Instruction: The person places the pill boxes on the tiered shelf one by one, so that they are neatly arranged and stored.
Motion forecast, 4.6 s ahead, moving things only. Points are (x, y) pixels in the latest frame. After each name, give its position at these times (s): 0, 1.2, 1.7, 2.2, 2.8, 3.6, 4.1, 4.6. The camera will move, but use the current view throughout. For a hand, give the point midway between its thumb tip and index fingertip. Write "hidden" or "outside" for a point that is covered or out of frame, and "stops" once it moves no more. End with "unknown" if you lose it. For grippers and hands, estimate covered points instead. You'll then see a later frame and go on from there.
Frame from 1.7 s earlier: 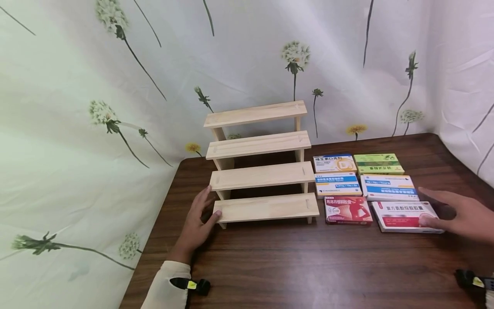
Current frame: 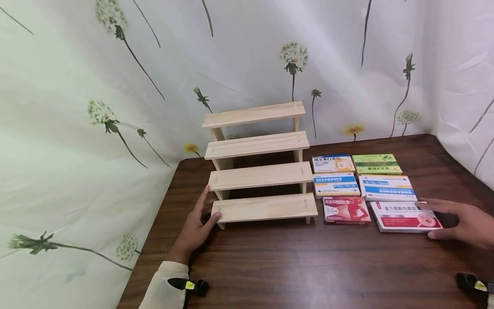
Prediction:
white and red pill box: (404, 215) (406, 216) (411, 216) (411, 208) (389, 183) (354, 151) (337, 138) (315, 121)
right hand: (413, 220) (416, 219) (417, 218) (417, 210) (396, 184) (362, 151) (344, 136) (322, 120)

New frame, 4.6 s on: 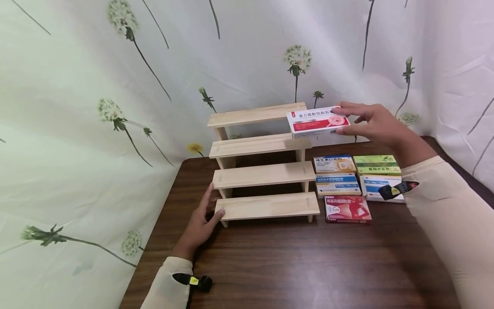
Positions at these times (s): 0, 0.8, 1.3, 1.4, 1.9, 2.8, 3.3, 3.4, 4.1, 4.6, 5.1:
white and red pill box: (318, 121) (286, 108) (264, 105) (260, 105) (247, 109) (237, 113) stops
right hand: (324, 120) (289, 106) (268, 103) (264, 103) (249, 106) (239, 109) (239, 110) (239, 110) (248, 116) (269, 132) (292, 148)

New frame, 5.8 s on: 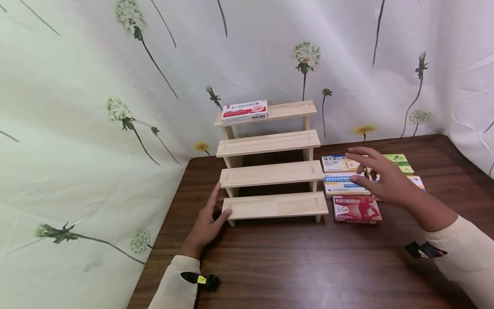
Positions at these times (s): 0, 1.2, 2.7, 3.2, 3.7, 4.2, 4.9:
right hand: (338, 167) (363, 203) (360, 214) (359, 215) (358, 216) (359, 214) (361, 210)

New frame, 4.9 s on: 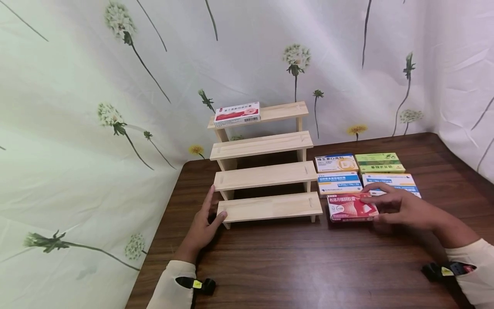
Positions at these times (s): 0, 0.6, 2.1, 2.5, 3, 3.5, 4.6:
red pill box: (353, 207) (357, 198) (360, 159) (356, 143) (349, 128) (334, 115) (307, 100)
right hand: (355, 209) (360, 202) (366, 163) (362, 150) (354, 133) (338, 120) (310, 100)

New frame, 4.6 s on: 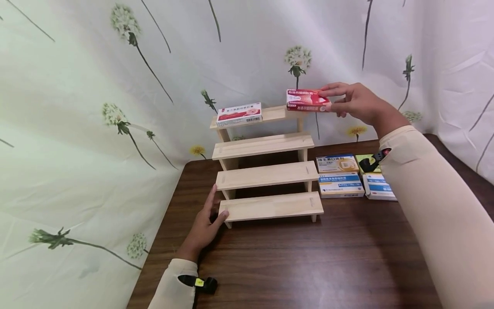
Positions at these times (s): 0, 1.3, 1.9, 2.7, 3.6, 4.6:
red pill box: (308, 100) (290, 106) (286, 108) stops
right hand: (311, 101) (290, 104) (287, 106) (293, 103) (313, 124) (348, 152)

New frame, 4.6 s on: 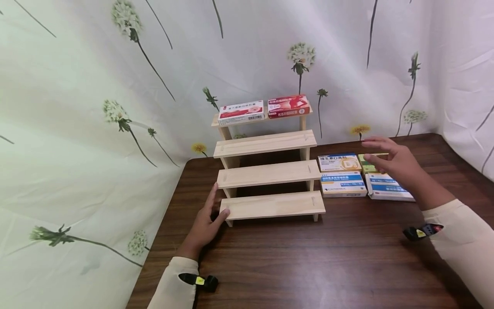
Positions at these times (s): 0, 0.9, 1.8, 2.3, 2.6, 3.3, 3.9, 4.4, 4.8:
larger white and blue pill box: (388, 187) (388, 187) (388, 187) (388, 187) (388, 187) (403, 187) (396, 185) (398, 187) (401, 188)
right hand: (352, 151) (382, 170) (411, 175) (408, 181) (402, 182) (398, 187) stops

